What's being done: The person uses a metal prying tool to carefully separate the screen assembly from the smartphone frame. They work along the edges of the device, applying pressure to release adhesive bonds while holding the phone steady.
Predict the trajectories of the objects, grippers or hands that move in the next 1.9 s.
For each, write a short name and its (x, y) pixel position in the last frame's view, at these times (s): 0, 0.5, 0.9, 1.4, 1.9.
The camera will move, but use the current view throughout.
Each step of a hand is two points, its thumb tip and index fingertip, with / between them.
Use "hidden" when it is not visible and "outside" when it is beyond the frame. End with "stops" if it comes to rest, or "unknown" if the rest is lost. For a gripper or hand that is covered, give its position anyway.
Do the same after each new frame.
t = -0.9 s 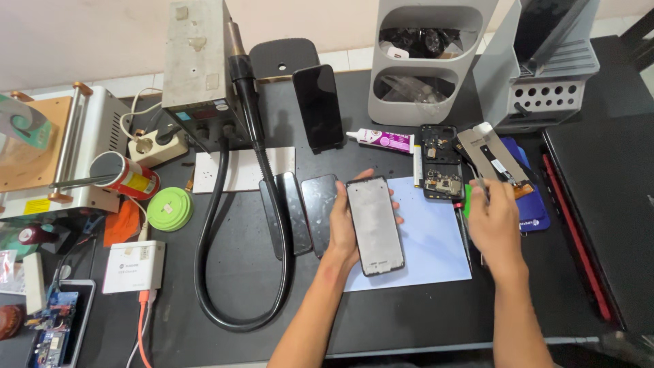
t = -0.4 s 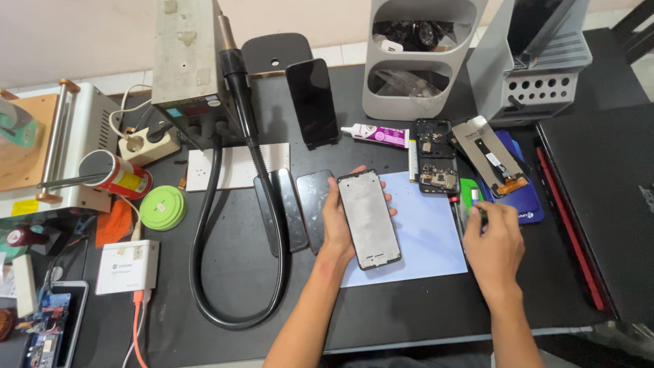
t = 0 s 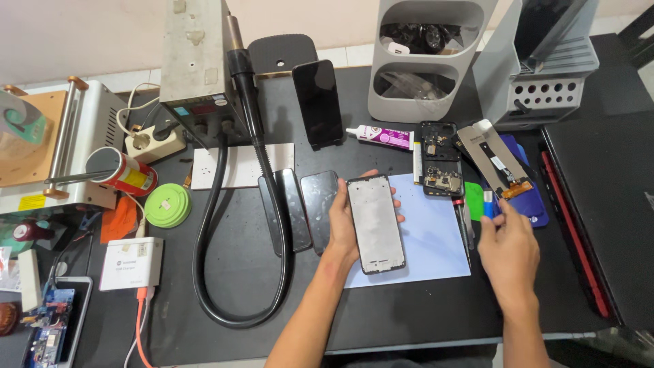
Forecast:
blue-handled metal prying tool: (489, 211) (401, 180) (400, 195) (407, 195) (402, 203)
left hand: (337, 172)/(380, 163) (340, 167)/(392, 170) (346, 169)/(397, 177) (345, 172)/(394, 184) (343, 171)/(398, 178)
right hand: (483, 219)/(498, 202) (393, 174)/(401, 167) (396, 193)/(396, 189) (401, 201)/(404, 187) (396, 207)/(393, 198)

